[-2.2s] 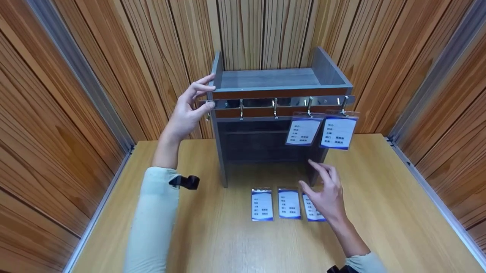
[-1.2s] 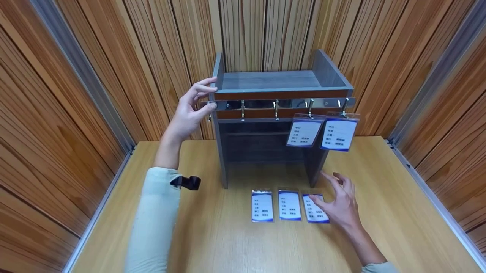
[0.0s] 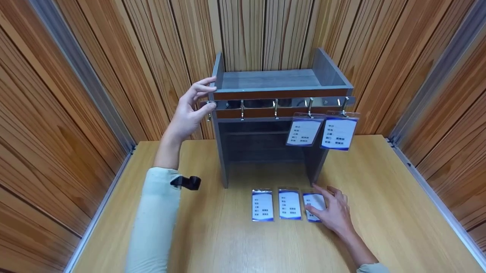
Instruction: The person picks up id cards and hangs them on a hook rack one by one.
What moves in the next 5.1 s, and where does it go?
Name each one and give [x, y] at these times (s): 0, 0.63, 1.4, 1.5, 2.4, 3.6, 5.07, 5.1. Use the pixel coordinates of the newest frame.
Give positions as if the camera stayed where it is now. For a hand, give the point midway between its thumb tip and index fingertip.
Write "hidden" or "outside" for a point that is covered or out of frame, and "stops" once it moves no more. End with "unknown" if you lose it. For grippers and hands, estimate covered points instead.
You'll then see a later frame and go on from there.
blue and white ID card in plastic sleeve: [315, 206] [314, 206] [315, 205] [315, 206] [316, 207] [318, 206] [312, 197] [312, 196]

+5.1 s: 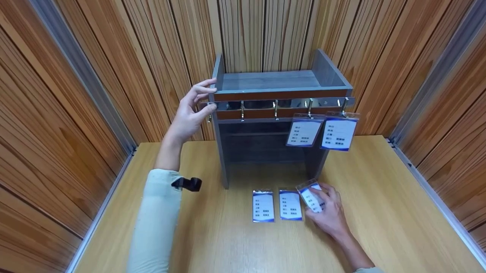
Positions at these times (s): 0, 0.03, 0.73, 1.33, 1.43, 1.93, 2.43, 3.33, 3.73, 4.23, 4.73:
blue and white ID card in plastic sleeve: [313, 197] [313, 196] [303, 192] [296, 188] [295, 187] [289, 181] [287, 174] [284, 160] [283, 155] [282, 144] [280, 138]
right hand: [312, 201] [311, 200] [301, 196] [294, 190] [293, 189] [287, 184] [285, 176] [281, 162] [279, 157] [277, 148] [274, 142]

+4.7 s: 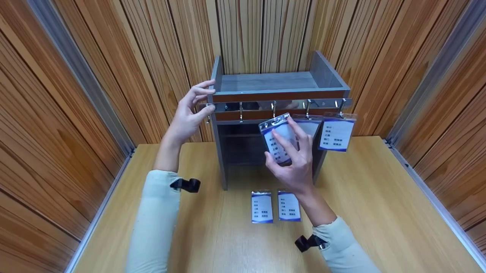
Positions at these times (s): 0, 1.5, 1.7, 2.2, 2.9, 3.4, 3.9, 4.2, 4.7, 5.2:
right hand: [273, 143] [273, 138] [276, 136] [276, 134] [276, 134] [274, 133] [272, 136] [273, 138] [275, 144] [278, 153]

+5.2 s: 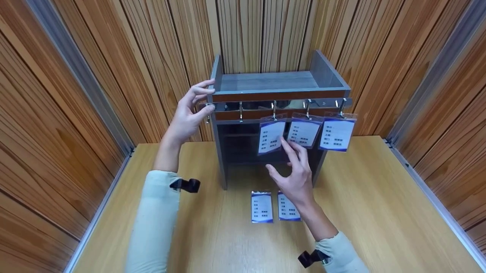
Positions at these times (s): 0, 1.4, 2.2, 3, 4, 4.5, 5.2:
right hand: [278, 152] [291, 179] [290, 185] [287, 194] [283, 201] stops

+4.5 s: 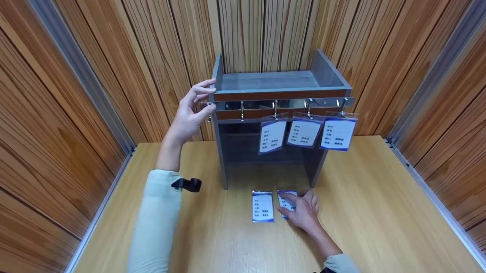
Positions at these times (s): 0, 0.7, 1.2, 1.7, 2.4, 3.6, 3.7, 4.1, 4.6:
blue and white ID card in plastic sleeve: [289, 204] [290, 202] [290, 202] [289, 200] [289, 197] [289, 193] [288, 193] [286, 194] [282, 192]

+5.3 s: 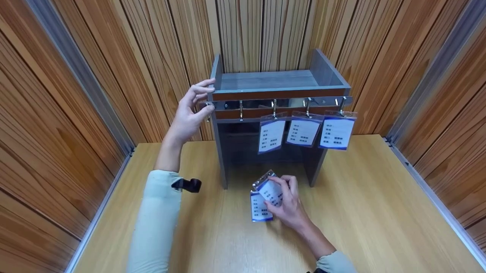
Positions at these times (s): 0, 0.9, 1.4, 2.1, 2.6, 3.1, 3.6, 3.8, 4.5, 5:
blue and white ID card in plastic sleeve: [270, 190] [258, 178] [251, 169] [245, 155] [244, 146] [243, 141] [245, 138] stops
right hand: [272, 191] [259, 179] [251, 170] [244, 156] [244, 146] [242, 140] [244, 136] stops

